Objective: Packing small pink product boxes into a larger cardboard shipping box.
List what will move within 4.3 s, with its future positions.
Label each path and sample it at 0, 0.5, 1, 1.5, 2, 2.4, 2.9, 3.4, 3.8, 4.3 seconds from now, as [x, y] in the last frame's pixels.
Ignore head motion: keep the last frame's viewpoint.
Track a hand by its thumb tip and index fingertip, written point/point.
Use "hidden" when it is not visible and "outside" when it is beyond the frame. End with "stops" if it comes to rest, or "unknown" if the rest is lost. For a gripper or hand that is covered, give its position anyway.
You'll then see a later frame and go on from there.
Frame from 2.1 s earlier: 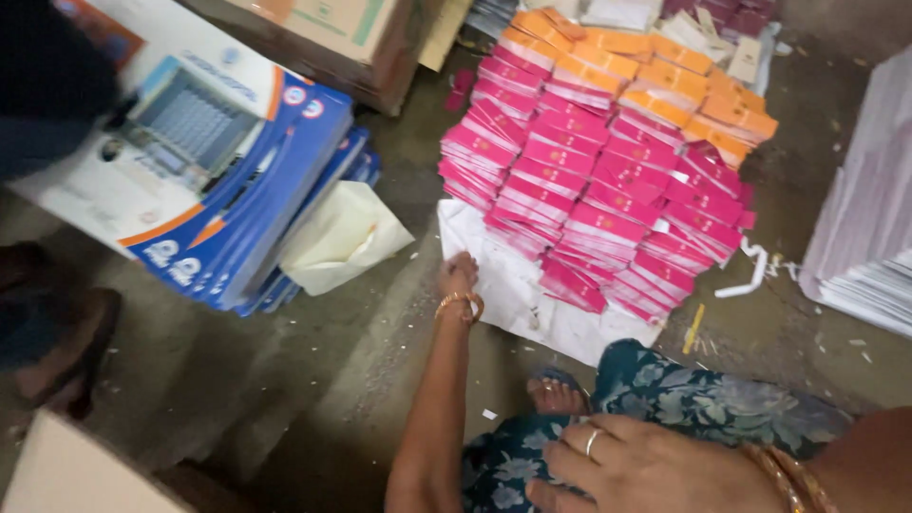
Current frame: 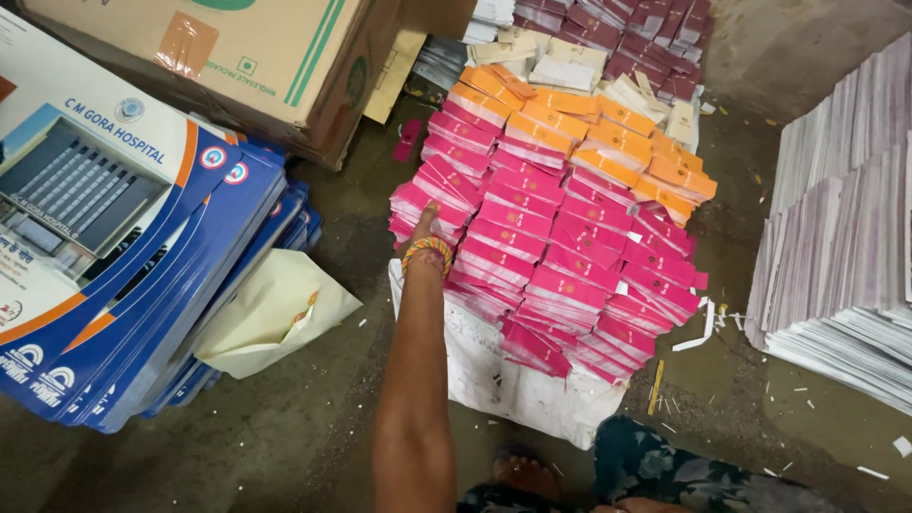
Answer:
stack of flat pink boxes: [422, 212] [422, 215] [398, 263] [360, 405] [355, 411] [349, 409] [361, 413] [353, 409] [357, 414] [358, 418]
left hand: [431, 202]/[431, 231] [437, 207]/[440, 232] [414, 282]/[366, 272] [377, 435]/[321, 397] [391, 437]/[319, 400] [390, 431]/[330, 395] [398, 443]/[332, 397] [385, 431]/[337, 396] [395, 436]/[331, 402] [395, 439]/[328, 407]

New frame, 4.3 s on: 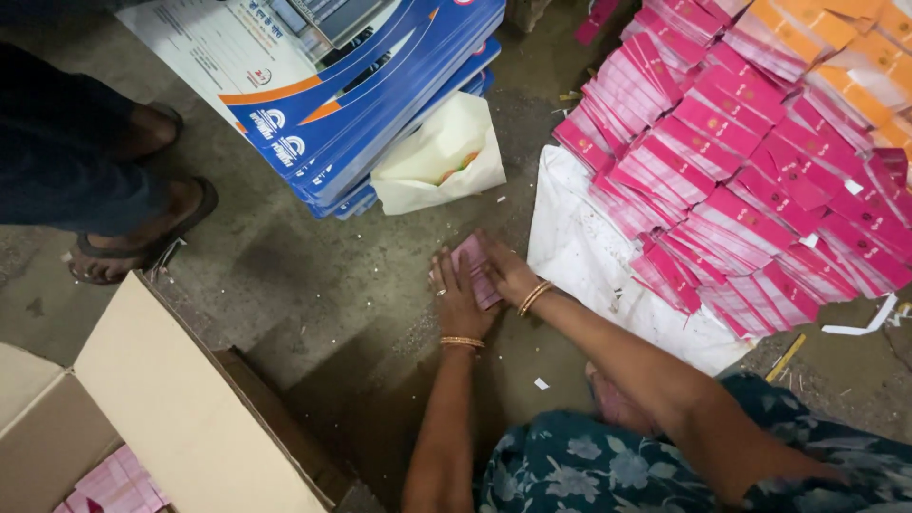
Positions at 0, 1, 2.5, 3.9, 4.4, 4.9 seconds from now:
flat pink box with white tab: hidden hidden [435, 277] [380, 282] [429, 287] [359, 295]
left hand: [506, 298]/[458, 247] [499, 310]/[435, 256] [418, 285]/[416, 288] [372, 285]/[364, 279] [421, 293]/[415, 288] [382, 288]/[332, 289]
right hand: [482, 265]/[477, 227] [497, 308]/[454, 245] [497, 309]/[452, 249] stops

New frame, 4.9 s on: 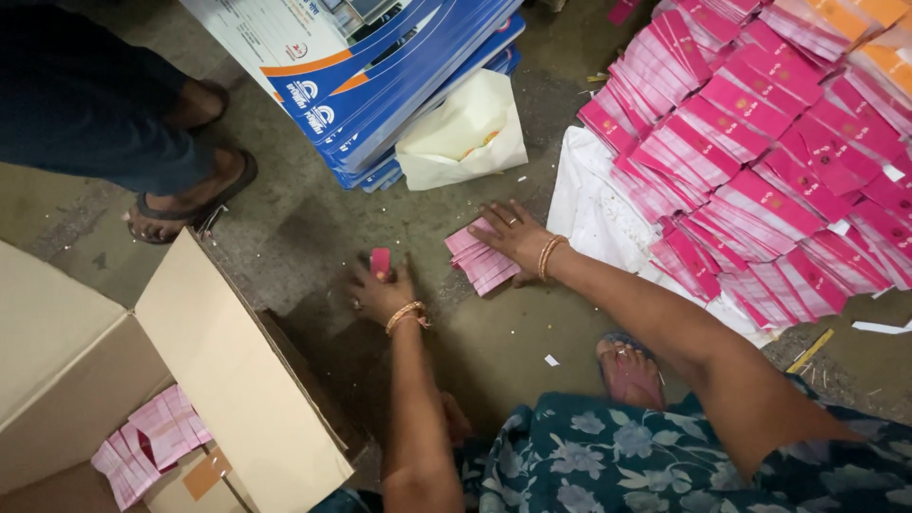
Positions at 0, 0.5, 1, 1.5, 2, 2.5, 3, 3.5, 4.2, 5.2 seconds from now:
stack of flat pink boxes: [483, 256] [477, 251] [491, 243] [490, 236] stops
flat pink box with white tab: [380, 265] [383, 285] stops
thin pale paper strip: hidden hidden hidden hidden hidden hidden hidden [486, 223] [464, 220] [388, 342]
left hand: [402, 260]/[355, 258] [467, 244]/[430, 238] [475, 235]/[435, 221] [479, 239]/[448, 218] [481, 238]/[448, 218] [484, 239]/[443, 220] [487, 238]/[442, 222] [489, 235]/[443, 221] [487, 239]/[452, 219] [473, 246]/[457, 217]
right hand: [519, 289]/[472, 228] [507, 290]/[471, 225] [521, 284]/[516, 203] [511, 282]/[512, 202] [512, 287]/[498, 218] [511, 241]/[506, 232] [521, 218]/[511, 210] [507, 213]/[503, 204] [492, 233]/[490, 228] [494, 181]/[497, 166]

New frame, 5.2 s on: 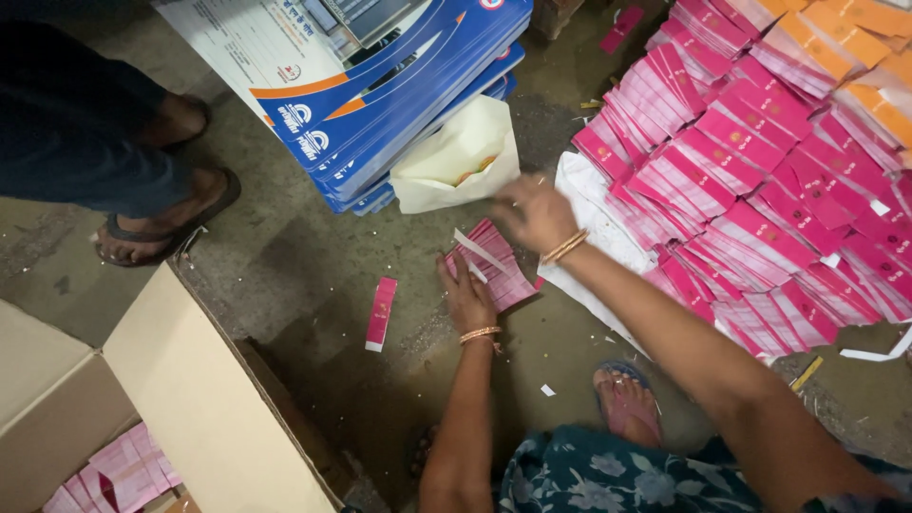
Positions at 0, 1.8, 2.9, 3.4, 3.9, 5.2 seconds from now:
stack of flat pink boxes: [494, 266] [505, 296] [492, 282] [494, 277] [498, 281] [489, 293]
left hand: [472, 276]/[456, 247] [486, 287]/[459, 268] [484, 278]/[459, 255] [490, 279]/[459, 254] [489, 279]/[461, 254] [517, 329]/[433, 287]
right hand: [497, 215]/[500, 199] [463, 282]/[457, 260] [514, 277]/[520, 244] [507, 279]/[516, 240] [523, 327]/[485, 250] [520, 325]/[488, 248]

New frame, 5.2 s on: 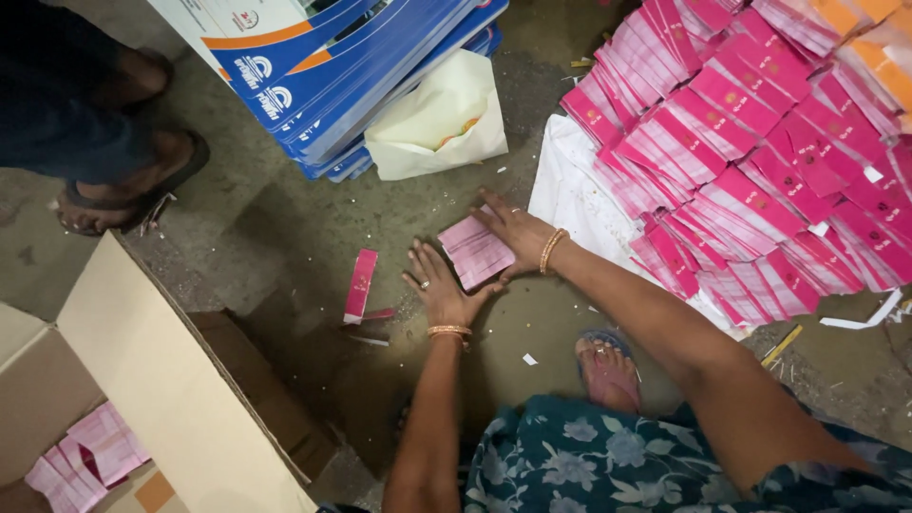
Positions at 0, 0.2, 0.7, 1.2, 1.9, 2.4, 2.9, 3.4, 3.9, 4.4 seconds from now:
stack of flat pink boxes: [475, 251] [473, 250] [479, 229] [502, 211] [497, 273] [487, 282] [487, 281] [486, 278] [495, 278] [479, 271]
left hand: [503, 287]/[417, 246] [500, 289]/[415, 244] [482, 262]/[427, 191] [454, 254]/[437, 237] [437, 240]/[432, 231] [452, 233]/[438, 221] [442, 251]/[446, 244] [461, 251]/[454, 249] [469, 253]/[464, 250] [488, 272]/[449, 248]
right hand: [506, 283]/[473, 204] [505, 282]/[473, 205] [502, 261]/[488, 200] [518, 236]/[501, 210] [525, 299]/[503, 247] [516, 302]/[493, 243] [516, 298]/[489, 244] [515, 298]/[481, 237] [517, 300]/[490, 243] [498, 301]/[482, 238]

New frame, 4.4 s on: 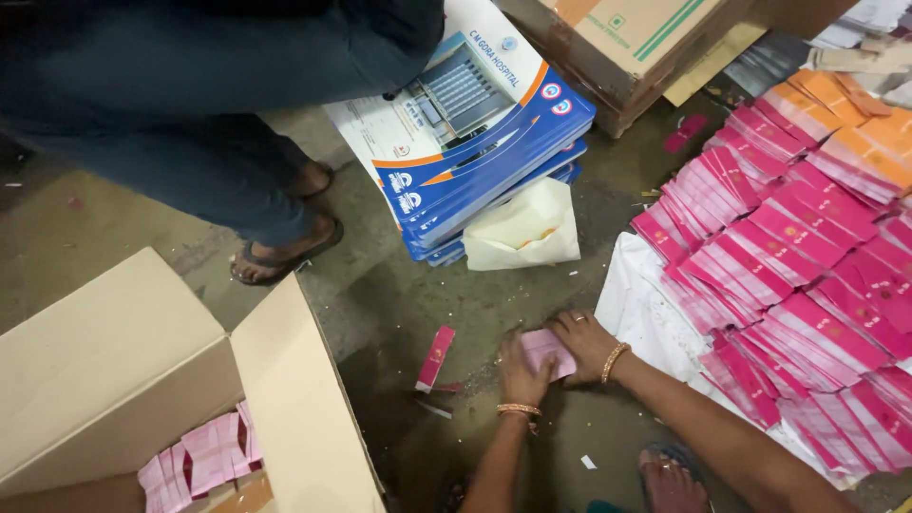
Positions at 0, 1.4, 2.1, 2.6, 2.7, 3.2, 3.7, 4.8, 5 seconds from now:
stack of flat pink boxes: [546, 353] [569, 356] [566, 348] [552, 361] stops
small bunch of flat pink boxes: [657, 232] [648, 229] [654, 225] [654, 223] [656, 223] [650, 227] [646, 225] [528, 313] [532, 316]
left hand: [554, 355]/[519, 328] [580, 383]/[547, 331] [583, 379]/[549, 327] [559, 392]/[533, 336] [560, 390]/[534, 335] [564, 387]/[537, 332] [563, 389]/[536, 333] [564, 387]/[536, 330] [565, 388]/[523, 327]
right hand: [562, 385]/[550, 323] [643, 226]/[655, 228] [663, 236]/[664, 237] [675, 224]/[675, 224] [673, 226]/[674, 223] [654, 245]/[677, 231] [644, 246]/[677, 222] [544, 321]/[538, 301] [543, 325]/[536, 306]

